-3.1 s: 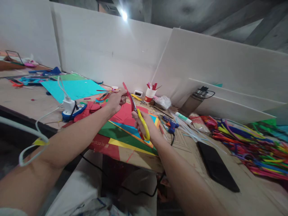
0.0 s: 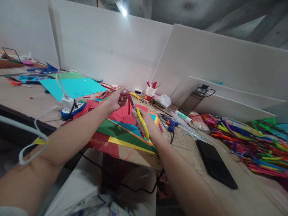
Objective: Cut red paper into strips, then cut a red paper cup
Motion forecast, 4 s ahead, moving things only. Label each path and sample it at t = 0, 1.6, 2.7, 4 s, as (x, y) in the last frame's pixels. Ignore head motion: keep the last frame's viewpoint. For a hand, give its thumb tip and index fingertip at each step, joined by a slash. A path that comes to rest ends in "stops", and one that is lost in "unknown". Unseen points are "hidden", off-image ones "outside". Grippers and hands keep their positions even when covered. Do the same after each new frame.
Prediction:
red paper strip: (128, 99) (123, 82) stops

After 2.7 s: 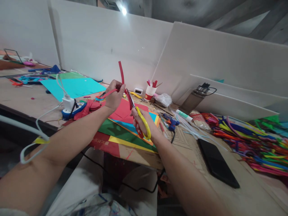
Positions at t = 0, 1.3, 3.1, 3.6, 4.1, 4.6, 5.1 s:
yellow and red scissors: (137, 112) (137, 112) (143, 112) (143, 109) (143, 109) (143, 109) (149, 106)
red paper strip: (123, 80) (123, 79) (125, 94) (127, 94) (128, 94) (132, 96) (133, 96)
left hand: (125, 84)/(122, 87) (126, 84)/(122, 88) (128, 90)/(124, 93) (130, 91)/(125, 94) (130, 91)/(126, 94) (132, 93)/(129, 94) (133, 93)/(128, 95)
right hand: (133, 107)/(130, 114) (131, 108)/(130, 115) (136, 110)/(138, 114) (137, 108)/(137, 109) unknown

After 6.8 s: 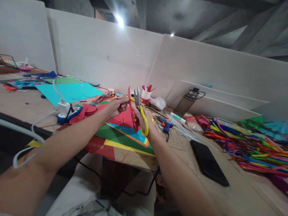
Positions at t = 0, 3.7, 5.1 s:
red paper strip: (130, 103) (128, 97) (128, 96)
right hand: (133, 109)/(135, 113) (127, 112)/(130, 117) unknown

